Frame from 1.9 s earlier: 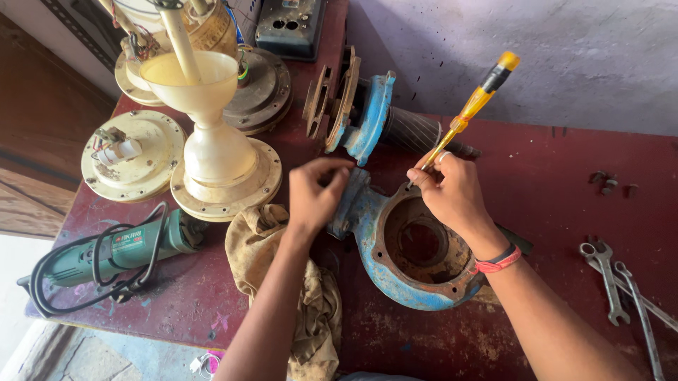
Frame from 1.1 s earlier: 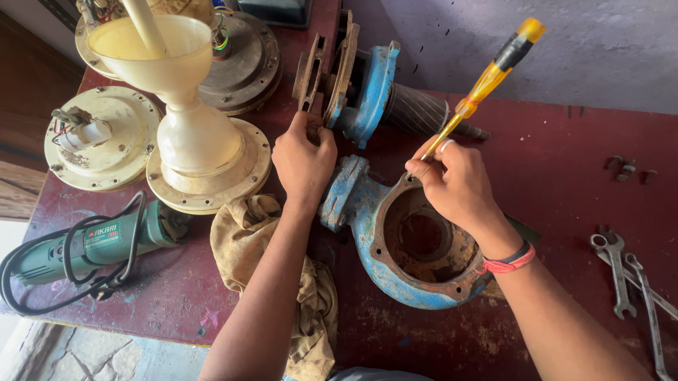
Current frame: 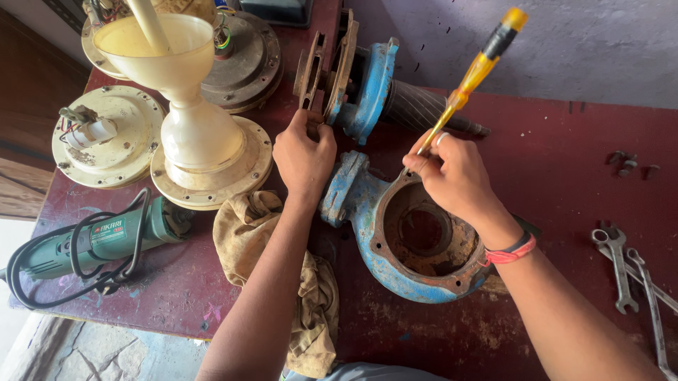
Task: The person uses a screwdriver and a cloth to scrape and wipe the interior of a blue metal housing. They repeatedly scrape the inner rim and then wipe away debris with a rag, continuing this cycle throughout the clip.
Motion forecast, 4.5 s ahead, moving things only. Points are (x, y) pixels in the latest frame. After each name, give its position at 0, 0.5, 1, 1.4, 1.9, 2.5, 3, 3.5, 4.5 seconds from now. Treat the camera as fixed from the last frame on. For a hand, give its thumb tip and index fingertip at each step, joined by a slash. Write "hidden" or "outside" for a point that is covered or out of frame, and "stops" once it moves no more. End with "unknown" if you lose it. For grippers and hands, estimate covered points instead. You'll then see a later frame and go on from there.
yellow-handled screwdriver: (464, 93) (479, 96) (459, 88) (458, 86) (463, 86) (455, 92) (452, 91) (464, 95) (519, 222)
left hand: (320, 126)/(320, 122) (321, 126)/(320, 122) (320, 126)/(320, 122) (321, 125)/(321, 122) (322, 125)/(321, 122) (321, 126)/(320, 120) (321, 126)/(319, 121) (343, 147)/(338, 131) (400, 166)/(407, 156)
right hand: (409, 155)/(413, 155) (408, 151)/(412, 151) (409, 156)/(414, 155) (410, 154)/(415, 153) (413, 155)/(414, 155) (407, 157)/(412, 156) (407, 157)/(412, 155) (407, 159)/(413, 158) (433, 189)/(434, 181)

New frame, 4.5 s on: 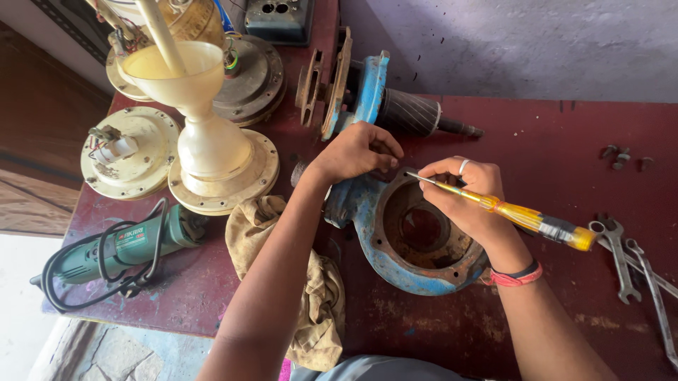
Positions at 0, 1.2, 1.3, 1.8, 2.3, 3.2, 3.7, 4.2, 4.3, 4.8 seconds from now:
yellow-handled screwdriver: (502, 210) (502, 175) (502, 175) (498, 173) (497, 174) (490, 199) (467, 237) (448, 249) stops
left hand: (393, 165)/(399, 156) (394, 137)/(389, 148) (393, 136)/(389, 147) (393, 135)/(390, 147) (392, 134)/(391, 144) (392, 133)/(392, 142) stops
right hand: (423, 183)/(423, 176) (420, 180)/(426, 177) (419, 180)/(425, 177) (417, 180)/(425, 178) (416, 182)/(423, 181) (412, 183)/(420, 186) (405, 190)/(413, 194) (404, 198)/(413, 197) (406, 195)/(414, 196) (407, 194)/(413, 189)

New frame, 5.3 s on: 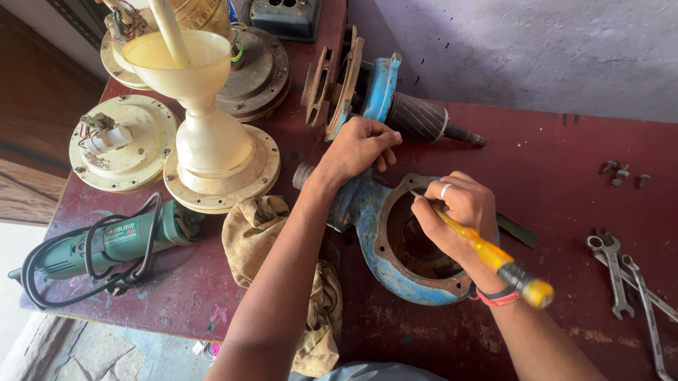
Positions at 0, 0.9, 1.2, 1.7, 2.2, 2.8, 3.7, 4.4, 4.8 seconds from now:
yellow-handled screwdriver: (479, 244) (476, 239) (478, 241) (464, 244) (475, 247) (471, 246) (478, 237) (480, 233) (475, 230)
right hand: (420, 195)/(430, 207) (419, 190)/(421, 187) (418, 192)/(421, 186) (412, 196)/(417, 194) stops

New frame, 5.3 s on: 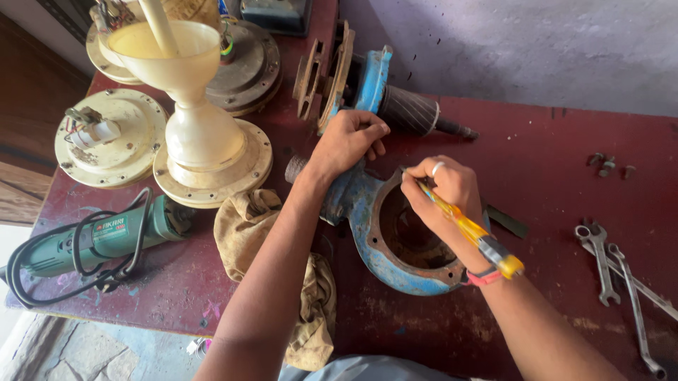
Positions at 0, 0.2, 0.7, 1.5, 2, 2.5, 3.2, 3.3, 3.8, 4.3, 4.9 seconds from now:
yellow-handled screwdriver: (462, 220) (461, 233) (524, 218) (498, 195) (536, 189) (553, 198) (550, 196) (552, 196) (549, 193) (548, 194) (570, 213)
stained beige rag: (288, 276) (288, 276) (288, 276) (302, 249) (303, 246) (313, 237) (313, 237) (314, 237) (320, 235) (318, 239) (327, 225)
left hand: (384, 126)/(386, 134) (384, 127)/(387, 134) (301, 181)/(299, 174) (397, 189)/(398, 182) (394, 187)/(398, 185) (420, 179)/(422, 168) (408, 190)/(418, 165) (406, 192)/(414, 163) (423, 163)/(420, 161) (422, 159)/(415, 162) (459, 179)/(462, 176)
right hand: (404, 179)/(412, 181) (404, 179)/(411, 180) (447, 164)/(446, 165) (407, 198)/(402, 204) (461, 165)/(454, 173) (484, 151)/(478, 161) (484, 150)/(478, 160) (483, 150)/(476, 160) (480, 150)/(474, 158) (479, 148)/(473, 159) (518, 145)/(513, 160)

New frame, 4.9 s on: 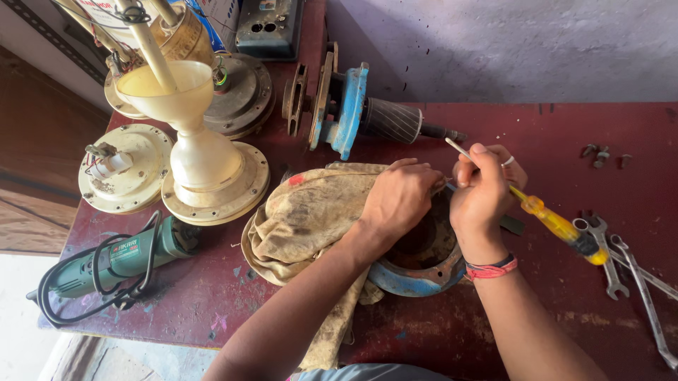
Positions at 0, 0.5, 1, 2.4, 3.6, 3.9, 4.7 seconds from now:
yellow-handled screwdriver: (534, 206) (624, 288) (601, 214) (502, 214) (613, 247) (581, 232) (562, 261)
stained beige rag: (318, 235) (310, 237) (304, 238) (315, 254) (320, 237) (313, 238) (311, 239)
left hand: (435, 183)/(438, 180) (402, 179)/(409, 180) (379, 176)/(383, 179) (412, 234)/(410, 214) (410, 189)/(420, 169) (393, 176)/(403, 169) (394, 168)/(394, 169)
right hand: (480, 147)/(478, 161) (595, 214)/(585, 226) (600, 191)/(599, 202) (494, 134)/(460, 136) (615, 171)/(571, 167) (565, 162)/(520, 169) (549, 190)/(509, 197)

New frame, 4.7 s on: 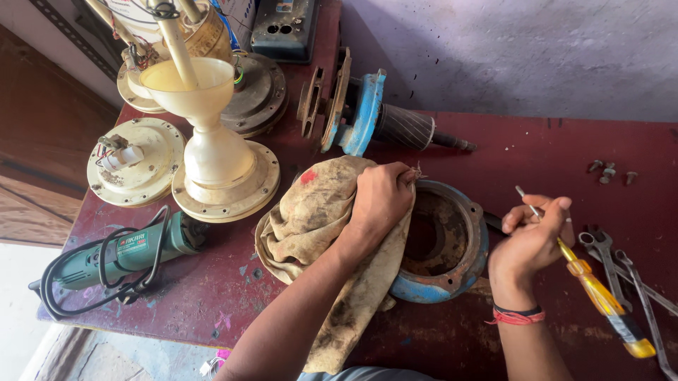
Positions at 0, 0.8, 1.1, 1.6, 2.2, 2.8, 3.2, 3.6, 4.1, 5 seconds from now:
yellow-handled screwdriver: (582, 271) (530, 274) (531, 273) (528, 271) (531, 266) (533, 267) (529, 265) (527, 264) (530, 268) (508, 232)
stained beige rag: (326, 238) (334, 233) (335, 239) (326, 245) (332, 235) (335, 234) (344, 231) (332, 237) (310, 285) (310, 290)
left hand: (414, 171)/(412, 172) (438, 194)/(447, 180) (436, 210)/(453, 181) (381, 216)/(389, 197) (421, 173)/(430, 169) (416, 176)/(415, 179) (434, 193)/(446, 177) (384, 209)/(399, 182) (301, 264)/(303, 261) (356, 150)/(361, 142)
right hand: (572, 200)/(529, 205) (521, 214)/(492, 220) (520, 215)/(489, 221) (516, 215)/(485, 221) (517, 212)/(487, 219) (517, 213)/(488, 219) (515, 211)/(486, 219) (512, 211)/(483, 219) (515, 211)/(487, 218) (431, 195)/(433, 190)

